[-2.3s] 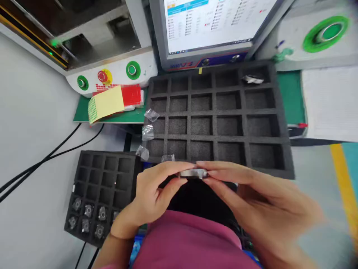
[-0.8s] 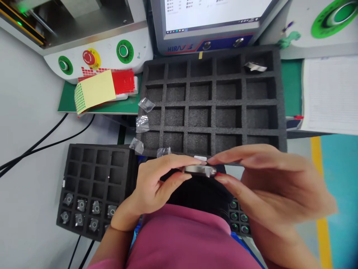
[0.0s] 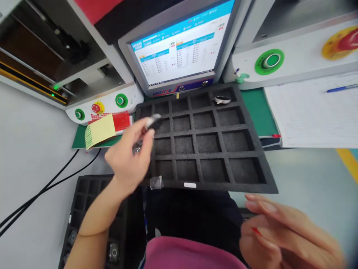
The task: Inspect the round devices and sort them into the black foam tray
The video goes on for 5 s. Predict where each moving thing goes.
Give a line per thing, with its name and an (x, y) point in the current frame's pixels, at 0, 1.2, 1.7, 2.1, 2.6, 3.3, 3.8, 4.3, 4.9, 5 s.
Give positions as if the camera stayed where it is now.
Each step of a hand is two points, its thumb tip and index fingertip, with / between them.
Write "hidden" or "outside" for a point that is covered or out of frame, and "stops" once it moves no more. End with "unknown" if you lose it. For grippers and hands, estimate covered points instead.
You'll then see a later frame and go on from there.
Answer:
round black smartwatch body: (152, 123) (118, 168) (123, 176) (116, 179) (123, 177) (144, 112) stops
round black smartwatch body: (222, 99) (222, 99) (222, 99) (222, 99) (222, 99) (222, 99) (222, 99) (222, 99) (229, 89) (233, 136)
clear plastic film piece: hidden (135, 143) (102, 171) (74, 198) (76, 195) (144, 112) (147, 111) hidden hidden hidden
left hand: (149, 130)/(151, 120) (124, 169)/(126, 166) (118, 175)/(133, 173) (106, 182)/(130, 176) (124, 178)/(133, 173) (141, 113)/(143, 111) (144, 114)/(145, 111) (186, 94)/(183, 95) (231, 77)/(230, 95) (235, 119)/(233, 136)
right hand: (245, 223)/(240, 227) (145, 138)/(142, 126) (131, 152)/(136, 135) (120, 174)/(129, 155) (126, 173)/(132, 152) (257, 196)/(305, 181) (303, 179)/(355, 175) (334, 184)/outside (346, 187)/outside (299, 183)/(347, 175)

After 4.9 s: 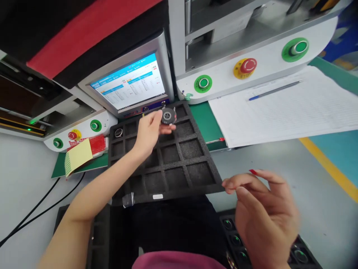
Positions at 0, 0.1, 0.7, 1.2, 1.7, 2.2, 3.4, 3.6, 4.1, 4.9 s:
round black smartwatch body: (168, 116) (165, 155) (148, 207) (132, 215) (125, 217) (123, 219) (121, 216) (122, 214) (93, 195) (69, 204)
clear plastic film piece: (113, 178) (113, 178) (113, 178) (113, 178) (113, 178) (113, 178) (113, 178) (113, 178) (113, 178) (105, 181)
left hand: (164, 109)/(173, 118) (163, 143)/(171, 153) (146, 211)/(150, 204) (134, 222)/(135, 212) (124, 223)/(125, 212) (123, 226)/(125, 214) (123, 221)/(125, 211) (124, 219)/(124, 209) (101, 198)/(103, 194) (78, 200)/(84, 196)
right hand: (235, 184)/(254, 174) (211, 186)/(228, 175) (161, 210)/(173, 204) (145, 218)/(145, 203) (140, 220)/(139, 208) (138, 220)/(134, 208) (138, 215)/(135, 212) (139, 212)/(137, 215) (139, 216)/(137, 233) (107, 177)/(104, 165)

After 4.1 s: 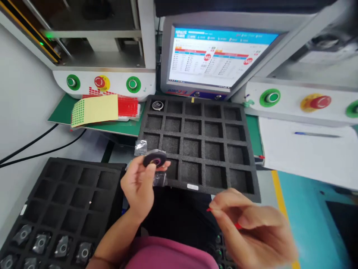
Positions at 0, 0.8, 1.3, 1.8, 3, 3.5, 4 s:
round black smartwatch body: (155, 158) (110, 157) (138, 162) (137, 161) (176, 100) (177, 104) (174, 104)
clear plastic film piece: (141, 147) (138, 146) (139, 157) (131, 159) (179, 100) hidden hidden
left hand: (156, 165)/(158, 161) (110, 156)/(114, 154) (123, 158)/(145, 159) (117, 169)/(142, 153) (172, 103)/(171, 104) (177, 103)/(174, 106) (112, 93)/(113, 89)
right hand: (210, 201)/(233, 222) (143, 143)/(145, 128) (148, 157)/(162, 129) (139, 163)/(157, 138) (299, 190)/outside unknown

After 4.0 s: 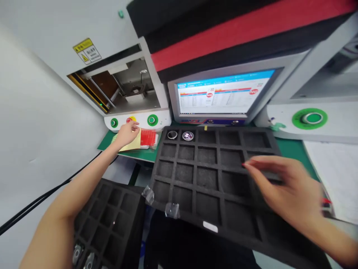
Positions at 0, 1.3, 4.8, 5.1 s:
round black smartwatch body: (135, 90) (141, 139) (212, 230) (174, 184)
left hand: (138, 129)/(139, 126) (139, 136)/(148, 130) (206, 231)/(219, 215) (176, 185)/(180, 183)
right hand: (242, 166)/(251, 165) (215, 133)/(219, 126) outside/(249, 256) unknown

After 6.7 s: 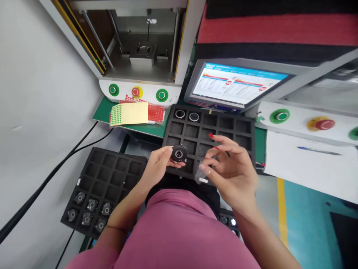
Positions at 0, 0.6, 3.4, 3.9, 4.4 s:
round black smartwatch body: (179, 154) (199, 153) hidden hidden hidden
round black smartwatch body: hidden hidden (353, 49) outside outside
clear plastic film piece: (202, 175) (202, 158) hidden hidden hidden
left hand: (178, 146)/(182, 154) (208, 157)/(205, 159) unknown
right hand: (201, 165)/(215, 153) (205, 155)/(215, 141) outside outside outside

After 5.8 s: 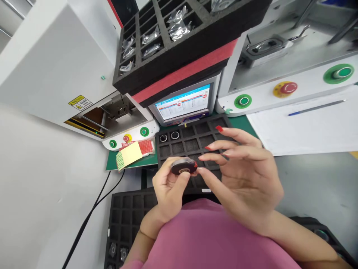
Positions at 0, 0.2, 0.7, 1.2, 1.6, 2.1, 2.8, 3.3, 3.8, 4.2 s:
round black smartwatch body: (184, 167) (188, 167) (195, 171) (191, 169) (192, 171) (139, 164) (149, 183) (161, 180) (162, 176) (163, 150)
clear plastic film piece: hidden hidden hidden hidden hidden (158, 186) (153, 182) (153, 180) (156, 175) (161, 147)
left hand: (188, 169)/(191, 164) (192, 171)/(195, 165) (198, 176)/(202, 169) (196, 175)/(200, 167) (196, 175)/(199, 168) (142, 164)/(142, 164) (152, 180)/(153, 181) (152, 175)/(167, 181) (163, 173)/(166, 176) (169, 150)/(168, 151)
right hand: (201, 167)/(223, 158) (204, 168)/(224, 160) (208, 168)/(216, 160) (209, 171)/(228, 153) (210, 170)/(222, 156) (182, 163)/(183, 156) (166, 182)/(163, 171) (166, 178)/(159, 163) (170, 171)/(163, 158) (222, 153)/(227, 142)

